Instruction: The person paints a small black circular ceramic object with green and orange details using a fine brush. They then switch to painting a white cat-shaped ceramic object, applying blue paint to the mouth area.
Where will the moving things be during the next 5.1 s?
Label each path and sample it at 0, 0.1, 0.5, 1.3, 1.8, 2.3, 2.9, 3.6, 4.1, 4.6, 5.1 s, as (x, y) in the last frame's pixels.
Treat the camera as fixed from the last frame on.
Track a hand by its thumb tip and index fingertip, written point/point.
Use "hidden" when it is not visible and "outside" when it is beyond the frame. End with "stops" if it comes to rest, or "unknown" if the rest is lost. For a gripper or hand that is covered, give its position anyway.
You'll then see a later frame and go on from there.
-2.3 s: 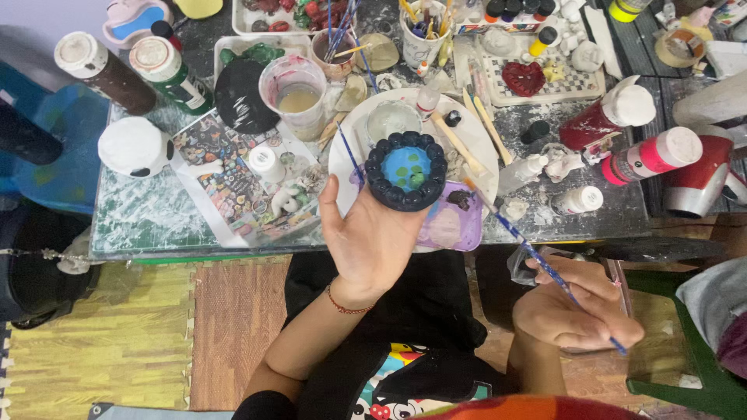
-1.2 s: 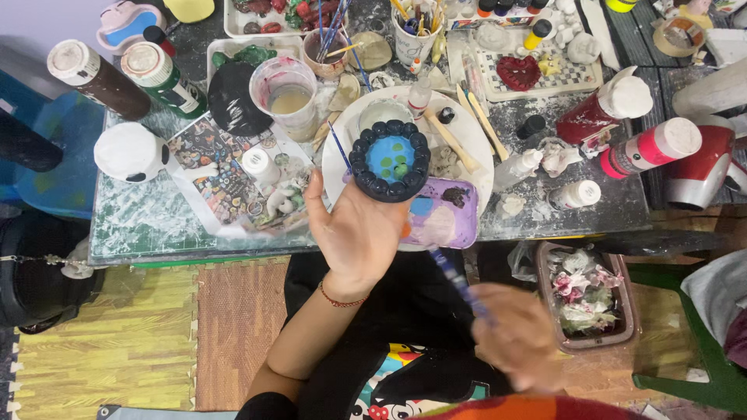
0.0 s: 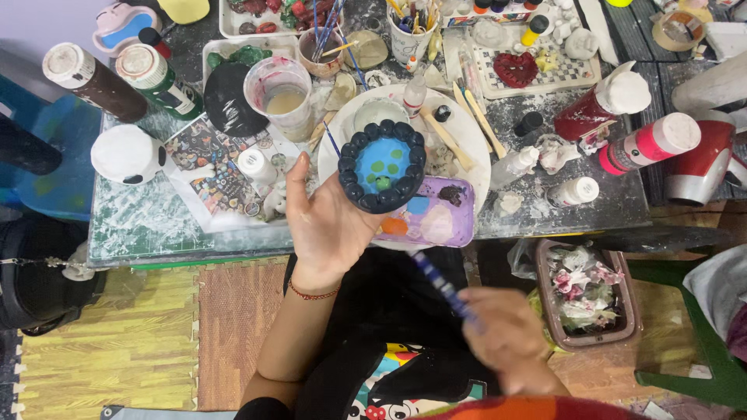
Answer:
black round ceramic pond with blue center: (382, 166) (382, 168) (380, 167) (393, 194) (389, 188) (389, 149) outside outside outside outside outside
blue paintbrush with orange bristles: (455, 303) (483, 289) (448, 301) (543, 225) (538, 232) (555, 205) (551, 1) (556, 18) outside (518, 6) outside
left hand: (300, 156)/(376, 140) (300, 158)/(378, 144) (298, 157)/(379, 143) (337, 189)/(379, 167) (331, 194)/(381, 171) (312, 150)/(382, 121) outside outside outside outside outside
right hand: (467, 331)/(481, 328) (506, 328)/(510, 311) (488, 369)/(485, 346) (596, 282)/(574, 257) (578, 270)/(568, 260) (586, 229)/(585, 221) (598, 9)/(594, 10) (579, 5)/(591, 14) outside outside outside

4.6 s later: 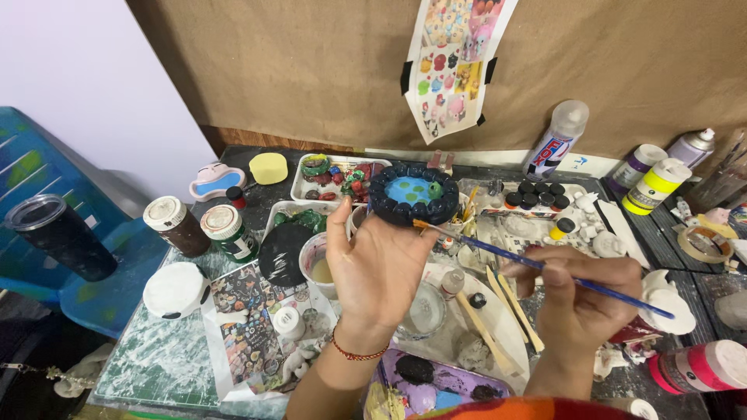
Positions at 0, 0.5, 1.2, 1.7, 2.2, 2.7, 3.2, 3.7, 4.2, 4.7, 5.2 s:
black round ceramic pond with blue center: (413, 194) (399, 188) (399, 184) (410, 190) (392, 183) (403, 186) (399, 186) (406, 189) (417, 191) stops
blue paintbrush with orange bristles: (543, 267) (576, 257) (575, 242) (517, 264) (573, 253) (527, 276) (518, 281) (578, 278) (542, 294) (557, 294) (556, 294)
left hand: (343, 195)/(402, 175) (328, 194)/(384, 167) (332, 195)/(388, 168) (341, 201)/(399, 176) (325, 207)/(380, 173) (338, 209)/(390, 173) (337, 207)/(385, 174) (339, 206)/(394, 174) (347, 201)/(414, 170) (354, 202)/(398, 173) (342, 201)/(401, 169)
right hand: (561, 268)/(575, 265) (593, 251)/(611, 257) (593, 242)/(611, 248) (520, 264)/(541, 259) (579, 252)/(604, 255) (529, 272)/(542, 267) (520, 285)/(539, 278) (586, 274)/(610, 271) (539, 290)/(556, 288) (553, 284)/(566, 289) (555, 287)/(575, 289)

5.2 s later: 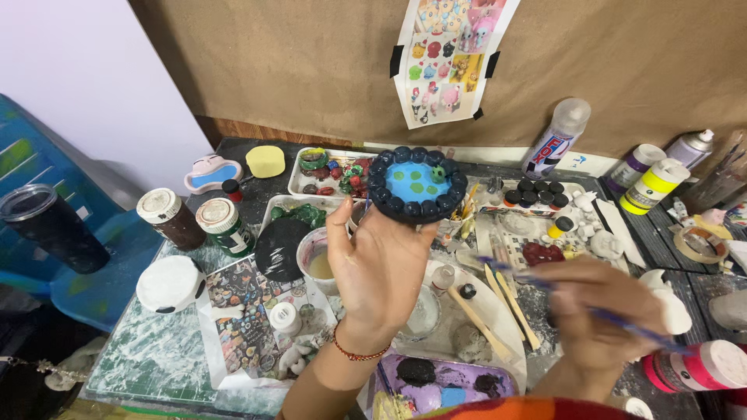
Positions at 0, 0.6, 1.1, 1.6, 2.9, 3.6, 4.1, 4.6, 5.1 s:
black round ceramic pond with blue center: (417, 184) (432, 182) (431, 183) (426, 182) (420, 187) (424, 186) (426, 187) (430, 188) (438, 186)
blue paintbrush with orange bristles: (558, 294) (555, 296) (578, 294) (611, 294) (581, 278) (535, 287) (545, 288) (612, 293) (547, 297)
left hand: (342, 197)/(403, 165) (352, 196)/(416, 166) (343, 197)/(414, 165) (348, 204)/(412, 172) (354, 204)/(415, 171) (358, 207)/(414, 172) (361, 206)/(418, 174) (356, 202)/(421, 168) (359, 211)/(417, 170)
right hand: (557, 287)/(578, 290) (559, 296)/(577, 297) (583, 294)/(596, 294) (615, 287)/(629, 287) (591, 269)/(606, 282) (549, 288)/(562, 290) (554, 281)/(579, 287) (636, 303)/(645, 304) (544, 296)/(563, 294)

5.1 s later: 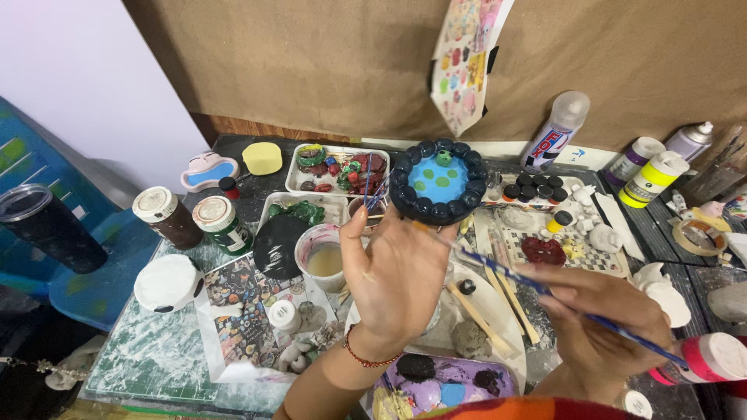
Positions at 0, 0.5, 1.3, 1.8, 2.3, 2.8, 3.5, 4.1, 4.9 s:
black round ceramic pond with blue center: (438, 182) (418, 174) (415, 176) (412, 177) (413, 178) (411, 178) (413, 181) (417, 183) (418, 177)
blue paintbrush with orange bristles: (549, 294) (575, 284) (563, 256) (572, 251) (565, 253) (546, 258) (535, 286) (528, 281) (598, 267)
left hand: (357, 208)/(417, 166) (341, 200)/(404, 158) (346, 209)/(401, 161) (348, 206)/(408, 163) (349, 206)/(406, 162) (344, 212)/(403, 161) (347, 207)/(408, 161) (350, 209)/(409, 166) (351, 202)/(409, 158)
right hand: (546, 293)/(565, 291) (569, 283)/(589, 282) (569, 256)/(592, 266) (573, 257)/(594, 269) (574, 256)/(593, 269) (555, 264)/(572, 268) (545, 287)/(558, 290) (538, 279)/(543, 285) (616, 265)/(634, 270)

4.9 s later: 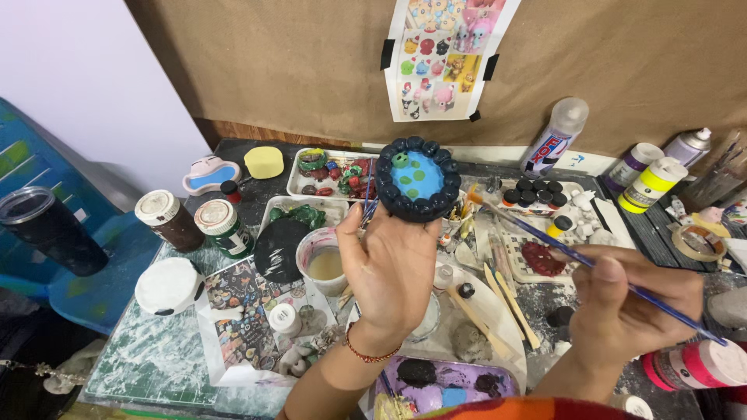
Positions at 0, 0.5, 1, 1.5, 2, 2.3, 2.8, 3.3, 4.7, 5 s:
black round ceramic pond with blue center: (417, 178) (418, 179) (413, 176) (410, 174) (406, 175) (413, 176) (412, 175) (423, 174) (437, 184) (436, 184)
blue paintbrush with orange bristles: (595, 268) (582, 267) (592, 257) (591, 252) (590, 248) (552, 286) (561, 306) (563, 296) (575, 301) (556, 308)
left hand: (351, 203)/(408, 160) (352, 202)/(406, 164) (349, 204)/(404, 165) (349, 206)/(400, 161) (346, 211)/(398, 159) (349, 214)/(403, 163) (352, 213)/(400, 158) (359, 209)/(409, 156) (357, 210)/(423, 169) (363, 219)/(421, 172)
right hand: (613, 266)/(630, 271) (576, 268)/(592, 277) (594, 259)/(613, 262) (597, 256)/(613, 263) (599, 253)/(614, 259) (553, 287)/(578, 289) (563, 300)/(583, 300) (569, 295)/(577, 290) (588, 298)/(607, 290) (564, 304)/(576, 294)

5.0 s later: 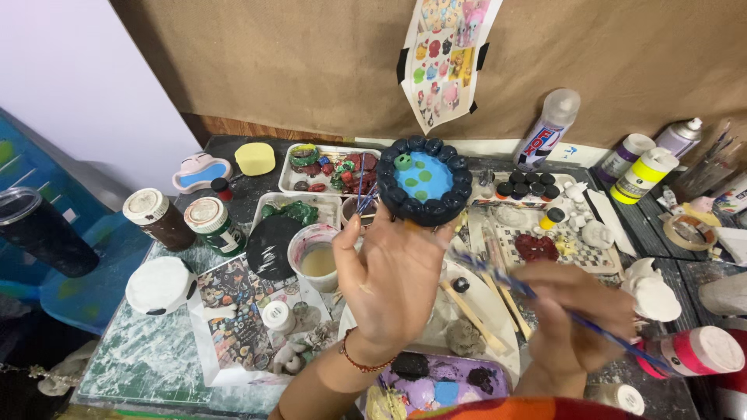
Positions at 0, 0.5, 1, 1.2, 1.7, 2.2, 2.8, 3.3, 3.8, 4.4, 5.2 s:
black round ceramic pond with blue center: (423, 180) (403, 177) (376, 176) (393, 184) (404, 188) (403, 174) (413, 176) (428, 186) (404, 179) stops
blue paintbrush with orange bristles: (546, 300) (548, 278) (514, 257) (505, 247) (470, 250) (500, 240) (582, 250) (611, 282) (537, 254) (476, 243) (478, 243)
left hand: (350, 217)/(407, 167) (343, 218)/(385, 165) (319, 186)/(368, 160) (339, 187)/(385, 165) (356, 191)/(400, 167) (343, 192)/(395, 158) (351, 204)/(401, 160) (364, 208)/(412, 170) (359, 196)/(393, 166) (359, 195)/(399, 162) (361, 194)/(399, 160)
right hand: (554, 295)/(565, 285) (566, 277)/(574, 272) (515, 251)/(520, 247) (508, 241)/(511, 239) (467, 249)/(473, 247) (508, 229)/(510, 234) (649, 212)/(609, 243) (696, 305)/(669, 292) (538, 239)/(546, 249) (468, 236)/(482, 240) (473, 235)/(485, 239)

